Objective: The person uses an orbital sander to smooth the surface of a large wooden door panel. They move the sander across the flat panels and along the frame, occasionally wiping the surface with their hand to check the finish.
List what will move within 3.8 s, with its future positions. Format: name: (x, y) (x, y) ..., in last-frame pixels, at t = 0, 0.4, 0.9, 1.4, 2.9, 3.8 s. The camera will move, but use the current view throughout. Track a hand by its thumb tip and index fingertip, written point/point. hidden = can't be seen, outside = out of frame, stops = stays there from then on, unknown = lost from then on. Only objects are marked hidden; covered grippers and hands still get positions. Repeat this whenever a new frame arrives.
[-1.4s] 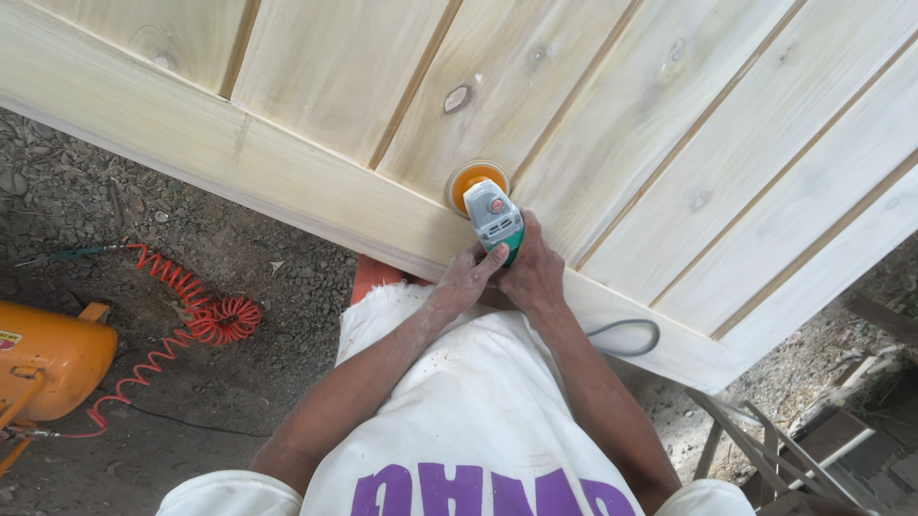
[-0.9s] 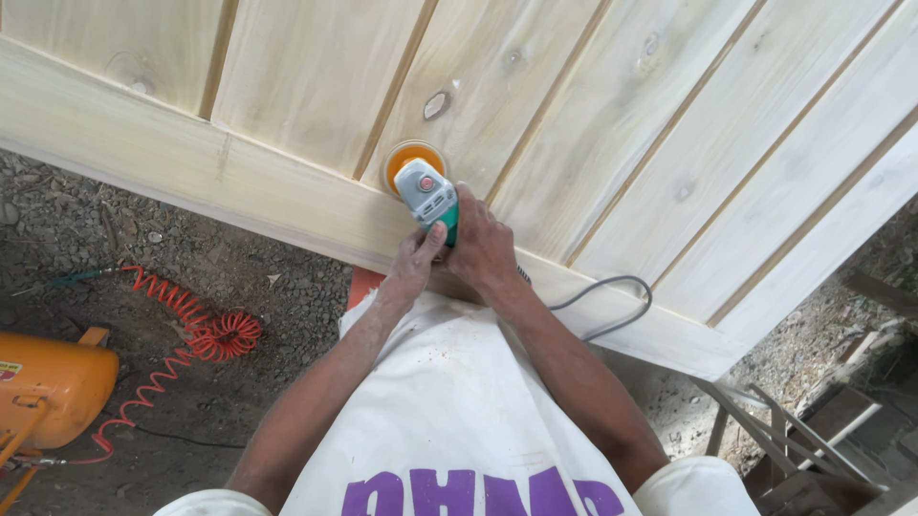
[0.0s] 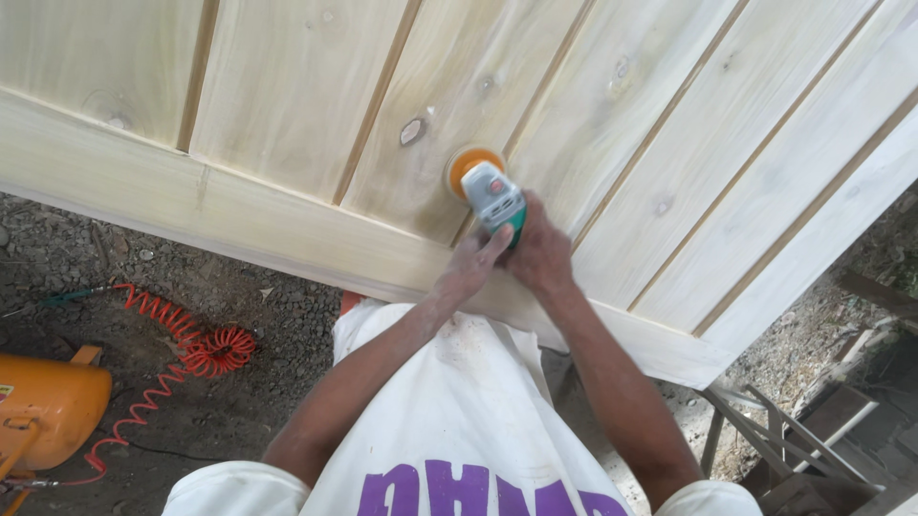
green and silver sander with orange disc: (492, 196) (470, 183) (447, 211) (528, 70) (448, 171) (440, 148)
left hand: (509, 227)/(509, 221) (486, 220)/(492, 219) (469, 241)/(475, 247) (554, 105)/(554, 117) (471, 205)/(482, 203) (459, 185)/(466, 178)
right hand: (488, 245)/(526, 191) (473, 245)/(507, 178) (466, 259)/(485, 193) (534, 116)/(573, 55) (462, 233)/(484, 153) (442, 198)/(474, 138)

